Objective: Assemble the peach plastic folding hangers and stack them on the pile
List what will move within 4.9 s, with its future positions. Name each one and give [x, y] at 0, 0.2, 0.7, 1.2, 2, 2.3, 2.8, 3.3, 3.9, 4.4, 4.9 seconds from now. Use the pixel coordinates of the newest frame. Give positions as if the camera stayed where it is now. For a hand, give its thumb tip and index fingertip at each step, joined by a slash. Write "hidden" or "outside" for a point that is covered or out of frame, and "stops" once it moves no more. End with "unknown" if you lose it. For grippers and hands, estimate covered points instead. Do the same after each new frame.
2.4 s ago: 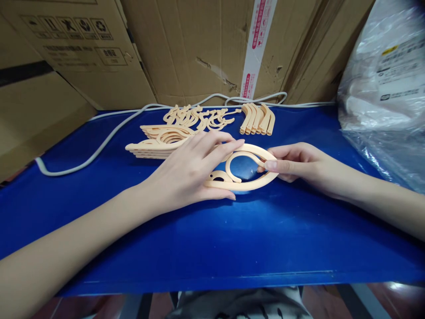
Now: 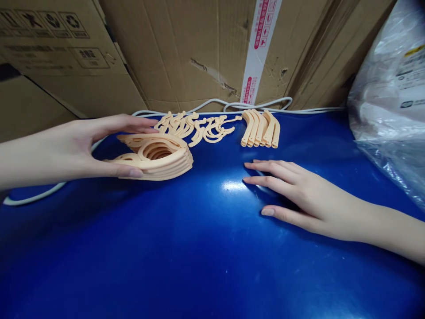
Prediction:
assembled peach folding hanger: [150, 152] [150, 152] [149, 153] [145, 153] [142, 155] [143, 154] [143, 154] [143, 155] [144, 154] stops
left hand: [137, 170]/[150, 124] [138, 170]/[150, 126] [149, 164]/[156, 127] [114, 125]/[135, 117] [119, 149]/[125, 138] [118, 148]/[127, 137] [119, 149]/[124, 135] [115, 141]/[118, 137] [112, 144]/[121, 134] [153, 177]/[157, 130] [155, 178]/[161, 132]
right hand: [263, 211]/[244, 183] [263, 211]/[244, 183] [263, 212]/[243, 184] [262, 212]/[242, 185] [261, 218]/[240, 189] stops

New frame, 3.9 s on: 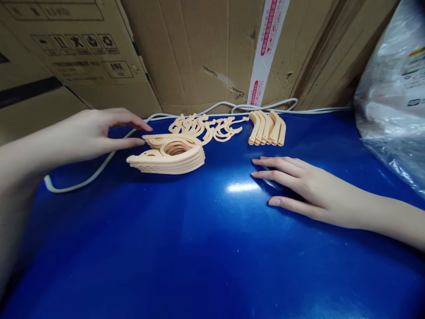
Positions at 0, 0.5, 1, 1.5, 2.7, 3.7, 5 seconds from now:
left hand: [148, 139]/[150, 132] [180, 165]/[180, 129] [181, 166]/[182, 130] [165, 135]/[169, 122] [158, 141]/[153, 134] [157, 146]/[154, 131] unknown

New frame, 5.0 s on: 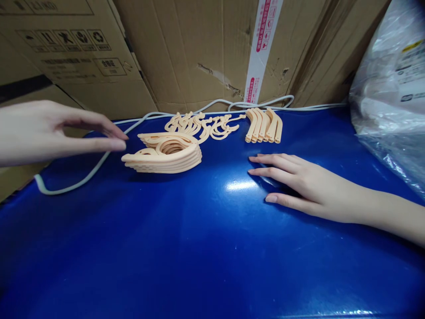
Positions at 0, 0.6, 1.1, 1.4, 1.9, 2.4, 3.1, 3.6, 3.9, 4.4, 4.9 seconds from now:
peach curved hanger arm: hidden hidden hidden hidden hidden hidden [275, 127] [284, 110] [268, 158] [264, 204] [266, 209]
peach curved hanger arm: hidden hidden hidden hidden hidden hidden [279, 126] [290, 110] [269, 152] [264, 196] [266, 200]
right hand: [268, 199]/[249, 176] [266, 199]/[249, 176] [267, 199]/[248, 176] [267, 199]/[249, 176] [274, 204]/[253, 174] [285, 150]/[272, 140] [263, 117]/[275, 112] [275, 110]/[283, 103] [274, 164]/[265, 154] [269, 210]/[256, 193] [273, 218]/[262, 201]

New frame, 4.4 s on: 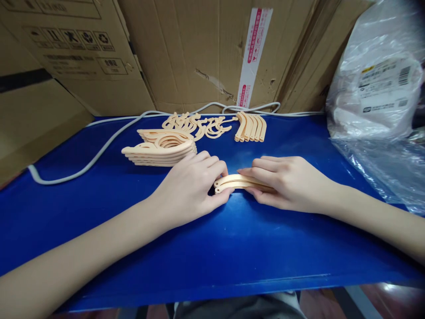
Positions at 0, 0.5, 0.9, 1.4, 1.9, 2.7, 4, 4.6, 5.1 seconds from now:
peach curved hanger arm: [247, 185] [248, 189] [247, 190] [247, 190] [251, 192] [249, 191] [250, 193] [250, 191] [250, 188]
peach hanger hook: hidden hidden hidden hidden hidden [216, 125] [213, 126] [255, 138] [253, 155]
right hand: [250, 189]/[242, 178] [253, 195]/[246, 185] [252, 195]/[246, 186] [252, 193]/[254, 190] [246, 171]/[249, 162] [208, 130]/[211, 129] [213, 129]/[217, 127] [251, 155]/[256, 158] [258, 169]/[260, 172]

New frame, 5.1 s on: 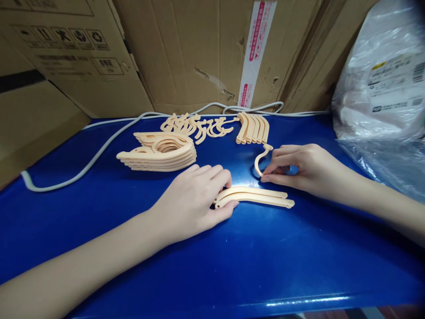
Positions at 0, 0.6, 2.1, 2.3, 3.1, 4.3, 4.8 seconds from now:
peach notched hanger piece: hidden [202, 134] [201, 130] [200, 130] [195, 118] [235, 151] [225, 155]
left hand: [235, 198]/[226, 194] [236, 198]/[226, 195] [201, 115]/[192, 112] [202, 118]/[191, 115] [198, 107]/[197, 103] [241, 154]/[244, 155] [204, 108]/[200, 110]
right hand: [263, 178]/[265, 180] [270, 181]/[267, 186] [269, 162]/[267, 171] [269, 162]/[266, 170] [270, 164]/[267, 171] [276, 163]/[277, 170] [275, 163]/[275, 169]

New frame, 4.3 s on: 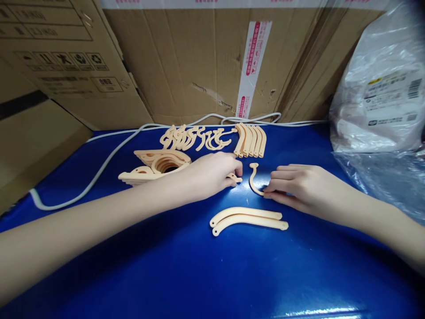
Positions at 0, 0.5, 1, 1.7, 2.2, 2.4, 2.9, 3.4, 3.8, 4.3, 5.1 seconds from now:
peach hanger hook: [252, 182] [252, 183] [252, 183] [252, 183] [252, 183] [252, 183] [255, 192] [253, 187] [253, 185] [258, 183] [258, 165]
peach notched hanger piece: [230, 178] [220, 184] [220, 184] [220, 184] [220, 184] [220, 184] [223, 195] [223, 190] [225, 192] [229, 210] [229, 210]
peach notched hanger piece: [202, 142] [202, 141] [202, 140] [221, 157] [217, 183] [230, 186] [225, 188] [224, 184] [226, 186] [227, 194] [227, 194]
left hand: [235, 181]/[238, 180] [201, 130]/[198, 130] [203, 134]/[197, 131] [234, 145]/[226, 142] [232, 178]/[230, 173] [220, 180]/[223, 178] [222, 212]/[223, 201] [212, 208]/[222, 192] [212, 207]/[224, 193] [236, 241]/[229, 232] [236, 241]/[226, 240]
right hand: [267, 194]/[269, 198] [266, 195]/[266, 197] [265, 188]/[267, 190] [269, 189]/[269, 190] [268, 196]/[268, 195] [268, 196]/[265, 192] [253, 212]/[240, 197] [254, 197]/[241, 185] [262, 188]/[252, 183] [268, 187]/[269, 189] [249, 203]/[251, 207]

